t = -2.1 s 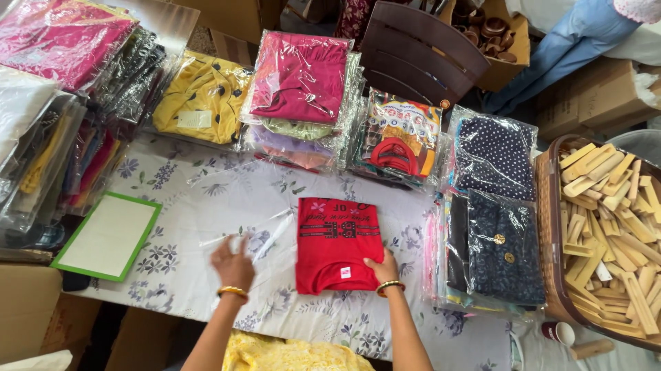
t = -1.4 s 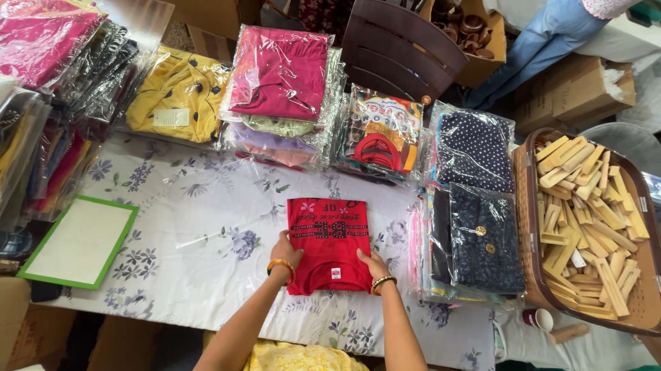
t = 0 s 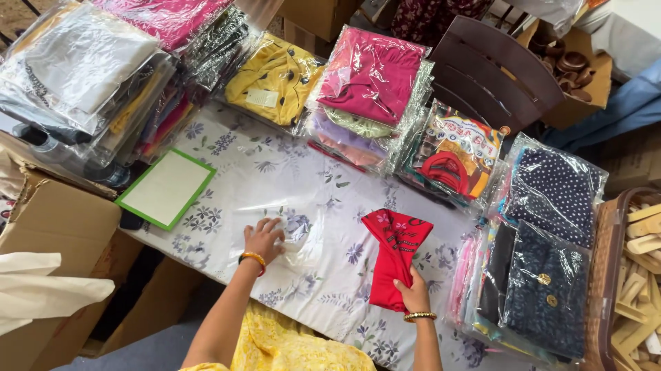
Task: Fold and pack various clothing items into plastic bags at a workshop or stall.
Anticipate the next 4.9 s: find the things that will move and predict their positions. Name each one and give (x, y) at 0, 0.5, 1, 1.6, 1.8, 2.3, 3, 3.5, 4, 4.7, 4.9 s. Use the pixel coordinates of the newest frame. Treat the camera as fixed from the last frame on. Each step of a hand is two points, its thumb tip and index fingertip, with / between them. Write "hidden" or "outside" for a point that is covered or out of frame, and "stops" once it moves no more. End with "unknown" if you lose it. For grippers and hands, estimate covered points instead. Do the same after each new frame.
red printed T-shirt: (396, 256) (376, 244) (341, 277) (339, 276) (332, 282) (349, 268) (347, 241) (353, 236) (353, 238) (353, 235) (359, 227)
clear plastic bag: (274, 214) (294, 196) (299, 205) (302, 205) (321, 207) (323, 213) (379, 229) (374, 218) (367, 223) stops
left hand: (282, 252)/(282, 240) (319, 239)/(321, 232) (315, 235)/(327, 235) (318, 238)/(336, 223) (324, 245)/(348, 227) (332, 261)/(358, 241) (355, 268)/(385, 259) (354, 268)/(379, 251) (360, 271)/(385, 253) (347, 291)/(357, 266) (333, 291)/(341, 265)
right hand: (394, 279)/(404, 260) (382, 276)/(388, 257) (364, 308)/(356, 276) (353, 303)/(349, 273) (356, 305)/(344, 278) (366, 294)/(364, 269) (358, 274)/(357, 266) (375, 268)/(380, 252) (384, 267)/(386, 256) (336, 265)/(339, 234) (337, 250)/(346, 225)

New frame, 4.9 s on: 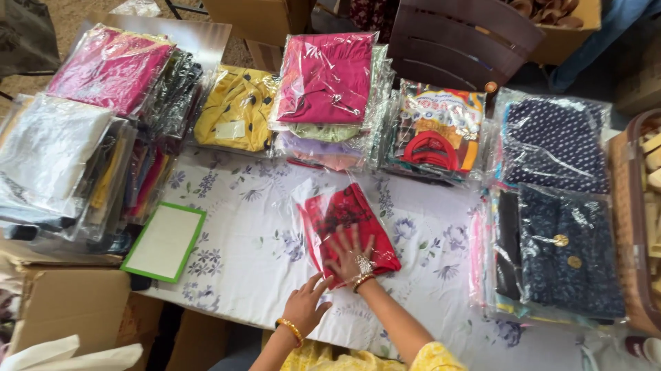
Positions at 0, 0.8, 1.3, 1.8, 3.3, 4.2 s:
red printed T-shirt: (347, 235) (339, 231) (340, 239) (341, 238) (331, 245) (328, 244)
clear plastic bag: (343, 233) (334, 228) (336, 237) (339, 238) (331, 247) (329, 246)
left hand: (330, 307)/(332, 279) (324, 292)/(321, 271) (326, 304)/(317, 293) (336, 297)/(325, 289) (293, 294)/(285, 287) (301, 294)/(293, 286)
right hand: (330, 262)/(334, 236) (331, 273)/(321, 243) (334, 277)/(323, 253) (330, 265)/(321, 241) (348, 271)/(350, 244) (328, 307)/(327, 296)

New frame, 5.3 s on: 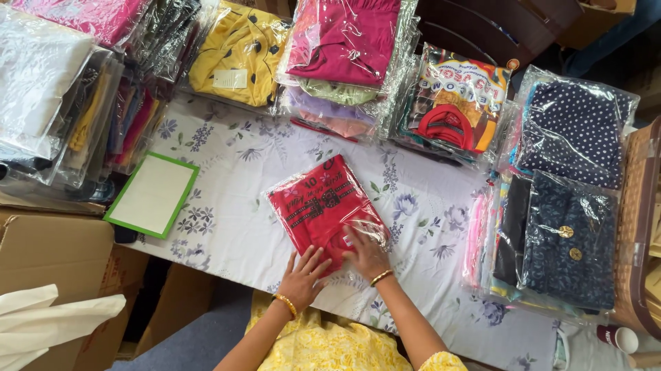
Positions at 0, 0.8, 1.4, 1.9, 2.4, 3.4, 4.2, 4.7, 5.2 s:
left hand: (323, 280)/(326, 257) (308, 264)/(300, 248) (324, 297)/(333, 289) (320, 276)/(324, 252) (324, 249)/(309, 224) (330, 254)/(309, 227) (328, 280)/(310, 250) (292, 265)/(281, 248) (286, 269)/(284, 250)
right hand: (340, 254)/(343, 227) (399, 256)/(400, 249) (354, 291)/(348, 283) (325, 271)/(324, 247) (329, 243)/(342, 219) (329, 251)/(342, 224) (331, 269)/(345, 240) (375, 258)/(384, 246) (372, 267)/(376, 245)

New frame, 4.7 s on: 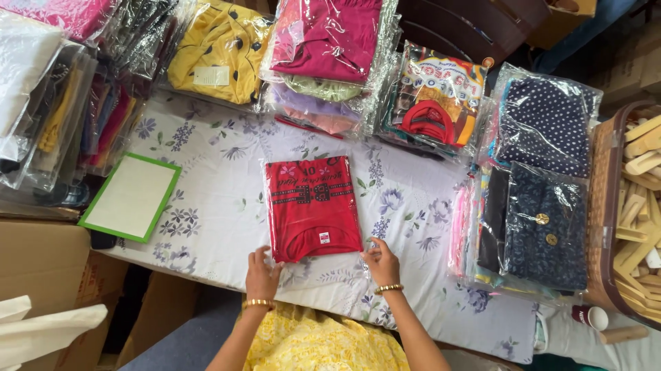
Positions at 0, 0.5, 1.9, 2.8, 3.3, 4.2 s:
left hand: (282, 265)/(269, 249) (275, 270)/(272, 251) (278, 260)/(266, 262) (272, 246)/(264, 248) (278, 242)/(274, 240) (282, 253)/(277, 229)
right hand: (363, 253)/(371, 241) (360, 262)/(363, 241) (352, 250)/(363, 241) (352, 244)/(358, 244) (350, 243)/(355, 236) (355, 253)/(359, 238)

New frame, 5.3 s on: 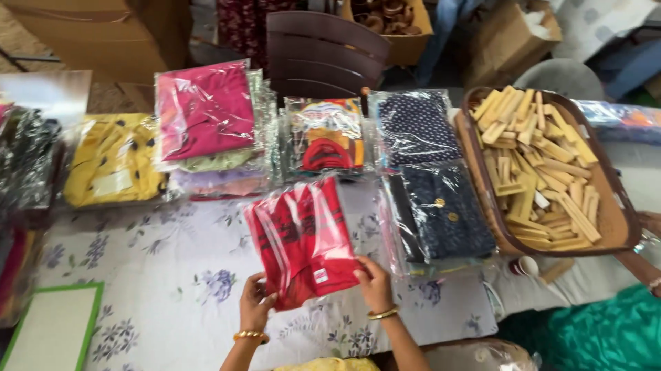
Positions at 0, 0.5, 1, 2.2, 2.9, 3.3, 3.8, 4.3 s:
red printed T-shirt: (302, 243) (388, 232) (252, 223) outside outside outside outside outside
clear plastic bag: (302, 244) (388, 232) (252, 223) outside outside outside outside outside
left hand: (277, 296)/(267, 276) (338, 280)/(332, 256) (235, 277)/(224, 255) outside outside outside outside outside
right hand: (357, 272)/(359, 259) (426, 275)/(431, 260) (325, 247)/(327, 231) (65, 131)/(69, 105) (75, 138)/(117, 132) (74, 166)/(77, 160) outside (83, 157)/(100, 149)

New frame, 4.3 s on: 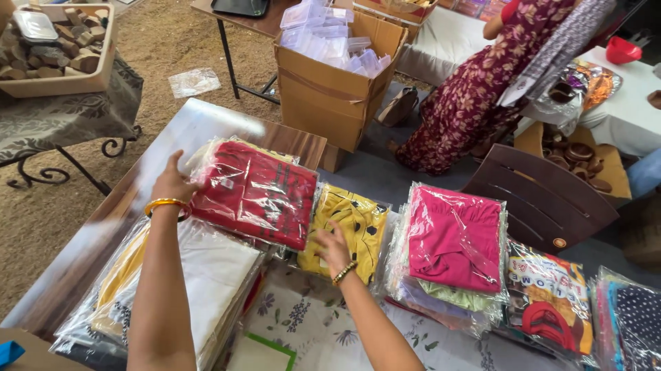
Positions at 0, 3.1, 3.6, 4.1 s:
red printed T-shirt: (256, 194) (262, 235) stops
clear plastic bag: (254, 194) (262, 237) stops
right hand: (320, 230)/(328, 221) outside outside outside

